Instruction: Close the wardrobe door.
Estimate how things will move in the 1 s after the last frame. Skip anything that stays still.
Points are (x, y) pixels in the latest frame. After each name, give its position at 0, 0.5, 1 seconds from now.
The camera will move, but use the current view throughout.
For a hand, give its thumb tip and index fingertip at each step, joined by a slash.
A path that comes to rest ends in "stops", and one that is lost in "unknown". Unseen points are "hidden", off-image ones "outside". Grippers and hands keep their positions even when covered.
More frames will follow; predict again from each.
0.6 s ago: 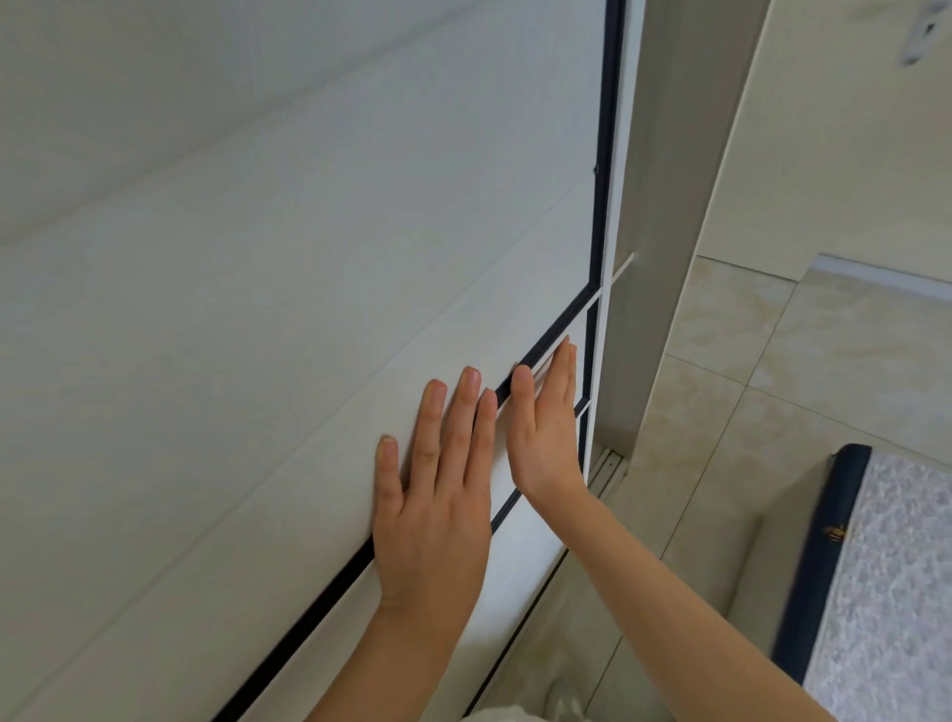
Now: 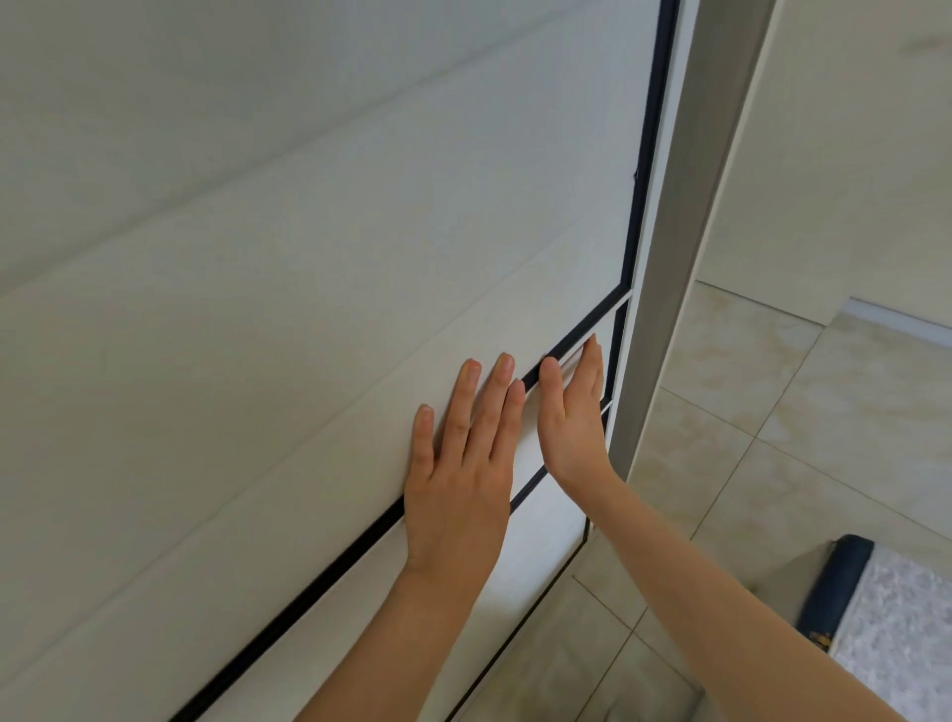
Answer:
white sliding wardrobe door with black trim: (335, 313) (411, 262) (421, 253)
left hand: (477, 444)/(513, 367) (554, 373)/(586, 297) (570, 359)/(596, 285)
right hand: (550, 357)/(590, 332) (611, 298)/(640, 280) (620, 286)/(650, 269)

